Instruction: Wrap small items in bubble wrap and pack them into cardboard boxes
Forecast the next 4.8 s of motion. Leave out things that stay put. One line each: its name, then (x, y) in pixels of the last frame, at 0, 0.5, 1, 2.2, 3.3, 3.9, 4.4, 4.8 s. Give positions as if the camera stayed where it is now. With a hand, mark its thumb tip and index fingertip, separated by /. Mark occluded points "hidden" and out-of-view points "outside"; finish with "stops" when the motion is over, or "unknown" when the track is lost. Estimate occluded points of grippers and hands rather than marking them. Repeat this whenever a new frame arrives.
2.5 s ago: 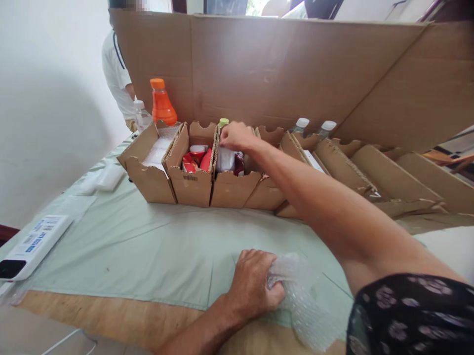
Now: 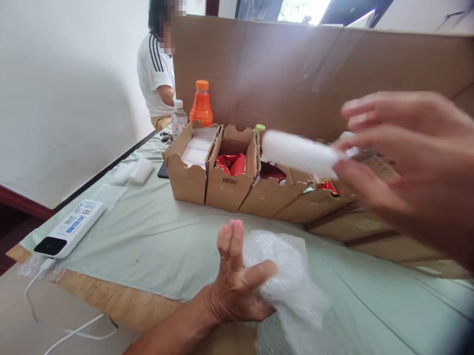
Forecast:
bunch of bubble wrap: (285, 281) (288, 285) (283, 282) hidden (141, 196) (140, 207) stops
left hand: (273, 296)/(269, 269) (273, 295)/(268, 234) (280, 296)/(278, 258) unknown
right hand: (333, 156)/(308, 155) (215, 141)/(212, 141) (192, 133)/(197, 134) (239, 248)/(232, 228) (176, 247)/(168, 227) (230, 299)/(224, 283) outside outside

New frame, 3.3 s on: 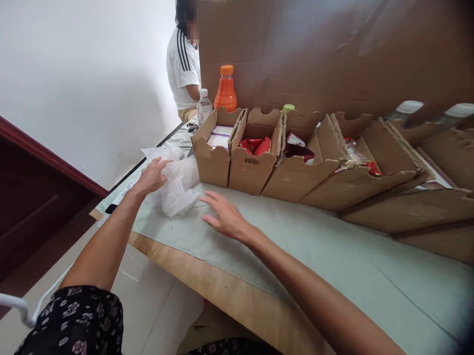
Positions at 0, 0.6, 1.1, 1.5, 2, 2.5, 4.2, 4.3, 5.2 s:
cardboard box with red and pink snack packets: hidden outside outside outside outside (439, 310) (447, 249) stops
long bubble wrap strip: hidden hidden hidden hidden hidden hidden (223, 270) (297, 309) (375, 348)
left hand: (163, 178)/(170, 161) (183, 196)/(182, 170) unknown
right hand: (204, 219)/(197, 203) (252, 267)/(246, 254) outside outside outside outside (244, 250)/(254, 248) (315, 281)/(318, 276) outside/(458, 349)

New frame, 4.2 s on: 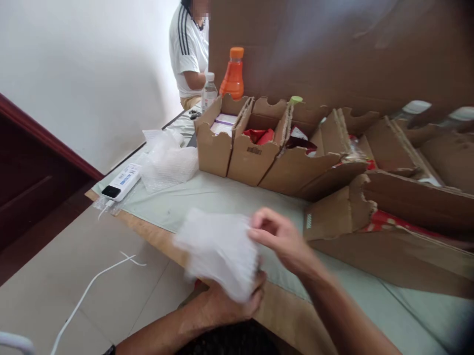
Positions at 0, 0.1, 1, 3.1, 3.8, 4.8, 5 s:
long bubble wrap strip: (220, 251) (288, 287) (354, 324) (357, 322) (321, 312) (298, 279) (296, 279)
right hand: (243, 231)/(252, 231) (309, 262)/(311, 259) (452, 354)/(428, 328) outside outside (330, 332)/(311, 317) (331, 331)/(325, 317)

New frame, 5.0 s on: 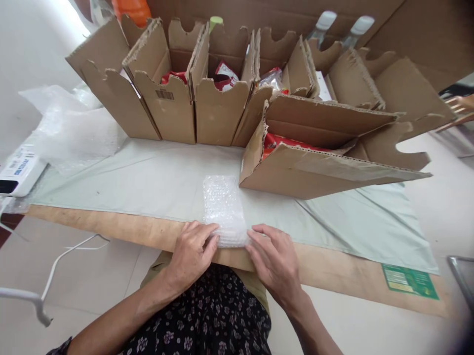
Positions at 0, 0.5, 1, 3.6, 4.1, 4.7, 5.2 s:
cardboard box with red and pink snack packets: (326, 148) (326, 148) (326, 148) (326, 148) (326, 148) (313, 157) (263, 156)
long bubble wrap strip: (225, 214) (223, 218) (227, 218) (283, 154) (278, 162) (248, 165) (218, 169)
left hand: (216, 233)/(221, 227) (211, 235)/(218, 228) (212, 239)/(209, 215) (242, 236)/(247, 229) (234, 235)/(243, 228) (285, 182)/(272, 145) (228, 197)/(209, 165)
right hand: (248, 242)/(243, 234) (236, 238)/(230, 227) (234, 228)/(229, 218) (282, 155)/(267, 154) (292, 156)/(276, 154) (362, 185)/(353, 169) (320, 204)/(319, 174)

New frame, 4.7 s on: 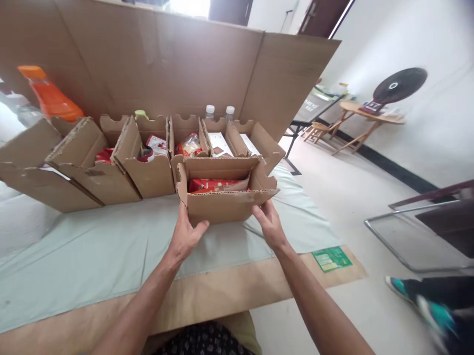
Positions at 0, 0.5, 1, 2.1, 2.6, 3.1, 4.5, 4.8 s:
cardboard box with red and pink snack packets: (224, 191) (179, 204) (181, 194) (228, 240) hidden hidden (278, 156) (278, 156)
cardboard box with white carton: (257, 146) (257, 146) (257, 146) (257, 146) (257, 146) (257, 146) (332, 262) (243, 212)
long bubble wrap strip: (176, 212) (149, 224) (145, 221) (193, 252) hidden hidden hidden hidden
left hand: (210, 216)/(196, 189) (157, 248)/(141, 223) (149, 261)/(125, 219) (190, 272)/(183, 244) (215, 256)/(214, 226) (216, 256)/(223, 237) (258, 267)/(246, 224) (205, 245)/(191, 216)
right hand: (253, 203)/(252, 192) (220, 231)/(222, 206) (221, 234)/(224, 208) unknown

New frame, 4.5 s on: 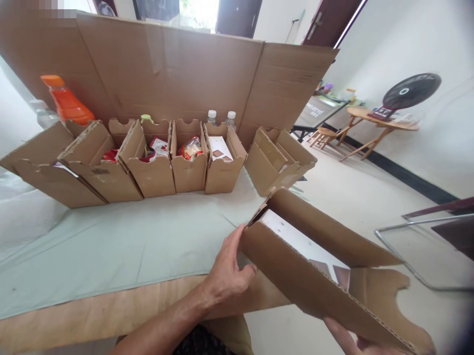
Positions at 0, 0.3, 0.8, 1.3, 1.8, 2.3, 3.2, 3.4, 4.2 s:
cardboard box with white carton: (326, 266) (238, 213) (215, 181) (213, 181) (208, 185) stops
rectangular bubble wrap pouch: hidden hidden hidden hidden hidden outside (102, 286) (168, 293) (124, 279)
left hand: (252, 268)/(241, 225) (199, 244)/(187, 215) (176, 232)/(160, 206) (175, 224)/(158, 194) (37, 220)/(23, 201) outside (75, 287)/(87, 278) (147, 298)/(150, 293) outside

